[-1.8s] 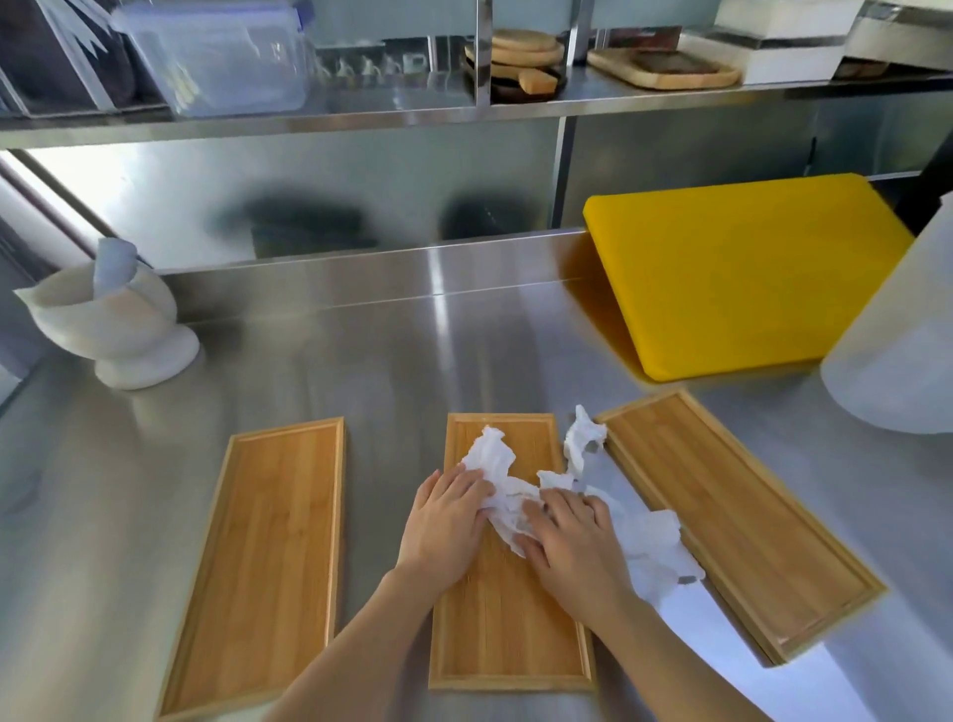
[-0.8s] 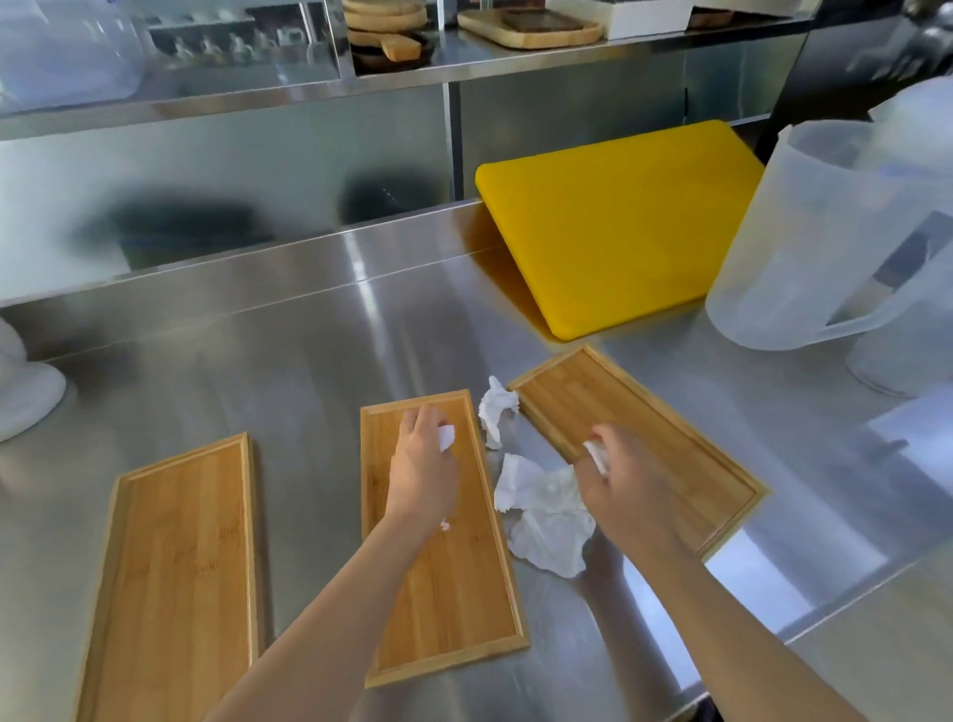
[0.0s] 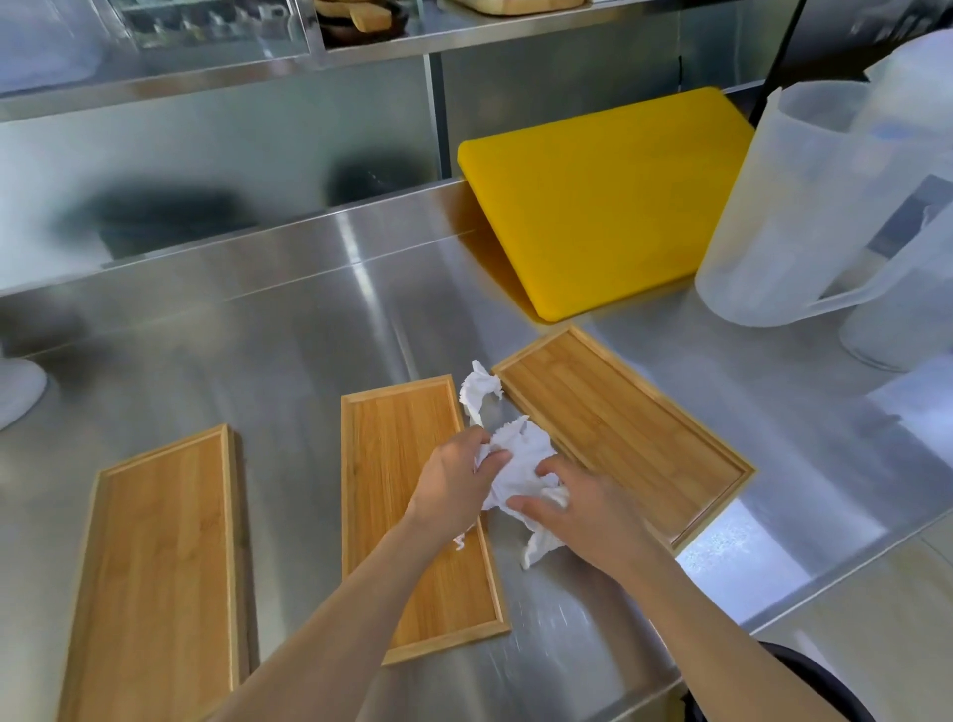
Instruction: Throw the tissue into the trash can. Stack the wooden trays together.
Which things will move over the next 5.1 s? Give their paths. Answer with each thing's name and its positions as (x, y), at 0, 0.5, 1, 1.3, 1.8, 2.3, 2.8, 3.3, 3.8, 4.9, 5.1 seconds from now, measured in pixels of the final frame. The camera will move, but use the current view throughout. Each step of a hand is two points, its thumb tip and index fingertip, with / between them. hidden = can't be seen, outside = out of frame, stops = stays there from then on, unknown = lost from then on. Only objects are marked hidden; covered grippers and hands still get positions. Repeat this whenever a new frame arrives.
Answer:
large crumpled white tissue: (524, 476) (526, 461) (617, 472) (640, 498) (677, 529) (885, 590) outside outside stops
small crumpled white tissue: (478, 392) (478, 392) (478, 385) (499, 422) (549, 437) (868, 605) outside outside hidden hidden hidden
left hand: (504, 444)/(494, 456) (522, 427)/(527, 442) (443, 374)/(455, 355) (507, 425)/(512, 389) (551, 439)/(550, 426) (869, 626)/(877, 603) outside outside outside/(905, 713) (678, 527)/(619, 448) (683, 479)/(604, 447)
right hand: (513, 491)/(532, 472) (526, 462)/(529, 433) (631, 446)/(638, 438) (669, 460)/(661, 444) (712, 522)/(725, 496) outside outside outside outside (717, 477)/(741, 427) (688, 472)/(720, 435)

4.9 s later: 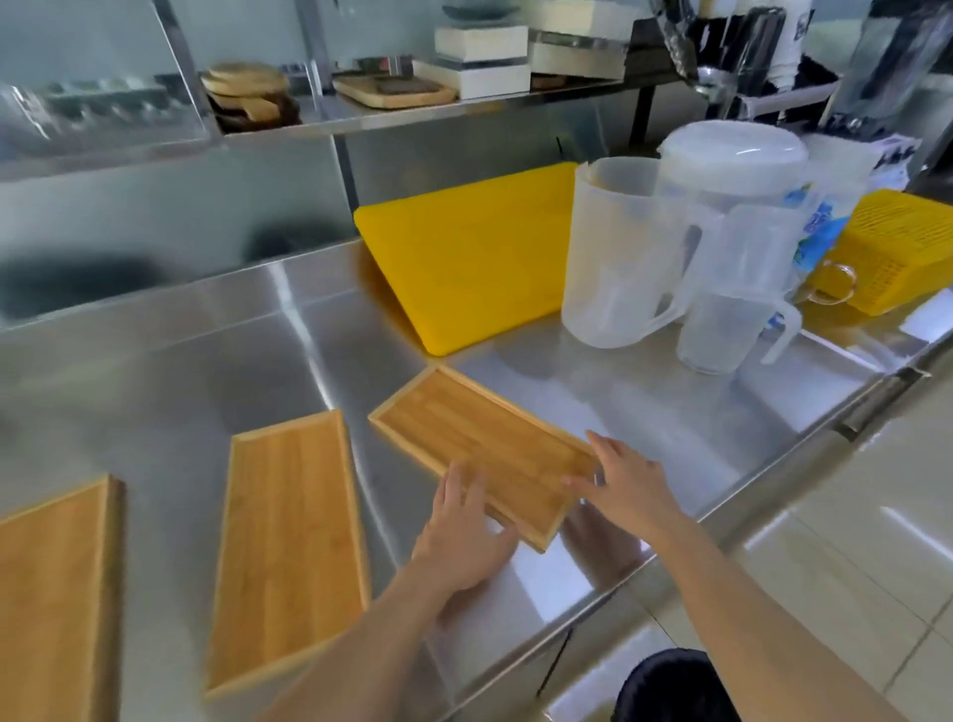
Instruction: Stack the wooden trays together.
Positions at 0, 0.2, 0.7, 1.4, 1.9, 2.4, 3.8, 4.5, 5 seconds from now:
rectangular bamboo tray: (487, 450) (486, 452) (493, 455) (392, 412) (296, 490) (310, 512) (295, 521) (307, 512) (307, 512)
rectangular bamboo tray: (49, 610) (49, 610) (49, 610) (49, 610) (49, 610) (49, 610) (49, 610) (78, 609) (89, 614)
left hand: (527, 516)/(482, 456) (519, 470)/(470, 456) (478, 488)/(481, 502) (296, 443)/(309, 467) (180, 567)/(193, 602) (204, 609)/(205, 631) (208, 689)/(177, 635) outside outside
right hand: (562, 471)/(585, 428) (542, 471)/(574, 438) (537, 475)/(556, 484) (424, 442)/(448, 478) (324, 528)/(347, 569) (336, 551)/(360, 555) (324, 642)/(344, 584) outside/(95, 614) (23, 654)/(87, 636)

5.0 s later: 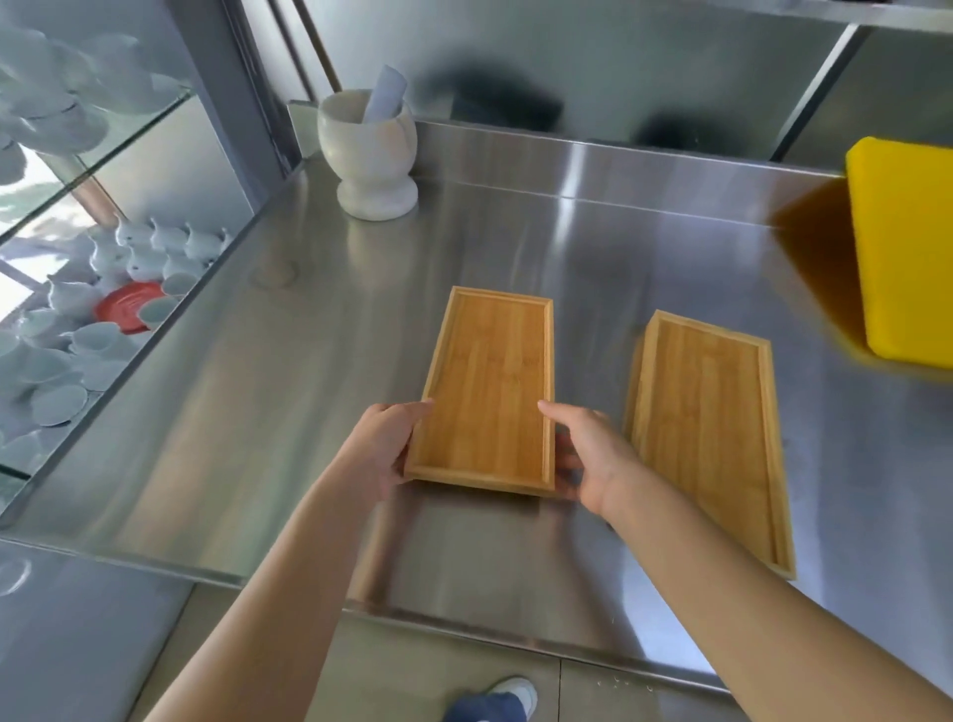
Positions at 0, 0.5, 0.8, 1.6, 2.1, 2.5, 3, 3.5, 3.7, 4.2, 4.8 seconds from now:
rectangular bamboo tray: (490, 387) (598, 336) (711, 380) (723, 432) (726, 431) (726, 433) (728, 438) (722, 440) (744, 446) (714, 436) (703, 447)
left hand: (438, 399)/(439, 413) (536, 362)/(528, 395) (642, 405)/(627, 443) (671, 458)/(644, 445) (655, 533)/(644, 506) (653, 531)/(653, 514) (649, 533)/(659, 518) (646, 534)/(649, 520) (699, 556)/(679, 508) (671, 364)/(713, 396) (660, 318)/(648, 313)
right hand: (530, 405)/(539, 415) (673, 386)/(673, 367) (784, 445)/(780, 428) (778, 494)/(801, 467) (748, 573)/(781, 561) (757, 570)/(775, 562) (761, 579)/(783, 564) (764, 578)/(773, 549) (791, 588)/(811, 523) (786, 383)/(736, 389) (762, 336)/(750, 339)

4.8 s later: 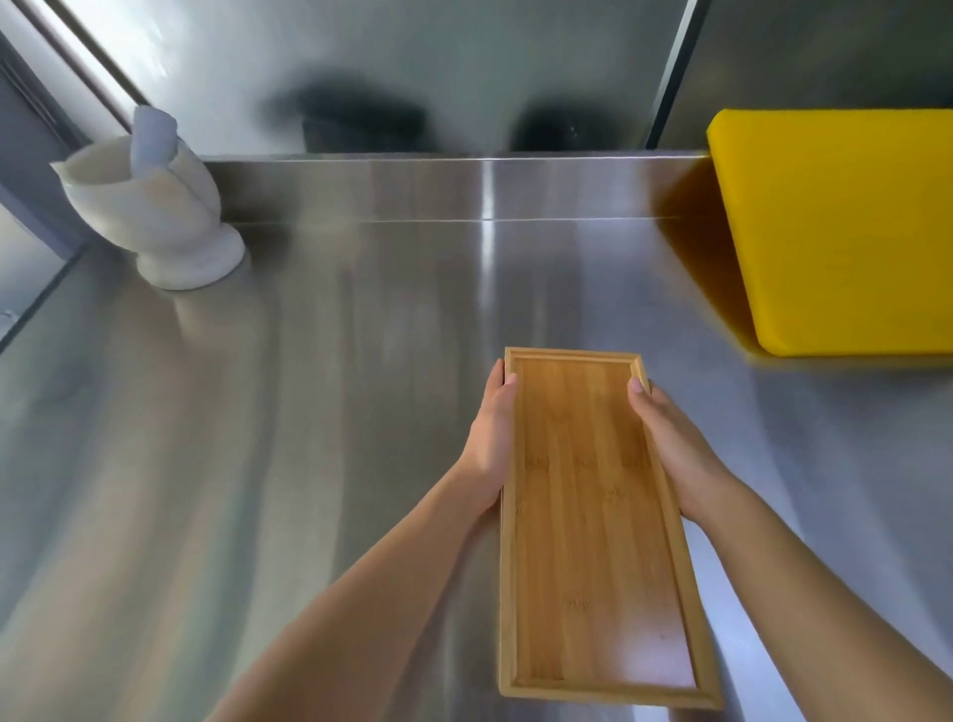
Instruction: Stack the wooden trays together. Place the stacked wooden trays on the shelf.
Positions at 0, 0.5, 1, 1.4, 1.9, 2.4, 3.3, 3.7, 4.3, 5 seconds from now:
rectangular bamboo tray: hidden hidden hidden hidden (622, 705) (629, 714) (613, 448) (533, 44) outside outside
rectangular bamboo tray: hidden hidden hidden hidden outside outside (613, 475) (530, 72) (481, 5) outside
rectangular bamboo tray: (593, 514) (595, 517) (606, 539) (603, 532) (630, 553) (630, 558) (618, 291) outside outside outside
left hand: (514, 371)/(511, 357) (517, 436)/(513, 414) (522, 569)/(525, 538) (522, 534)/(501, 542) (519, 574)/(532, 590) (555, 630)/(546, 617) (521, 345)/(519, 364) outside outside outside
right hand: (629, 377)/(628, 369) (663, 447)/(637, 423) (690, 606)/(664, 561) (679, 602)/(647, 576) (704, 620)/(680, 614) (710, 634)/(682, 601) (721, 369)/(694, 385) outside outside outside

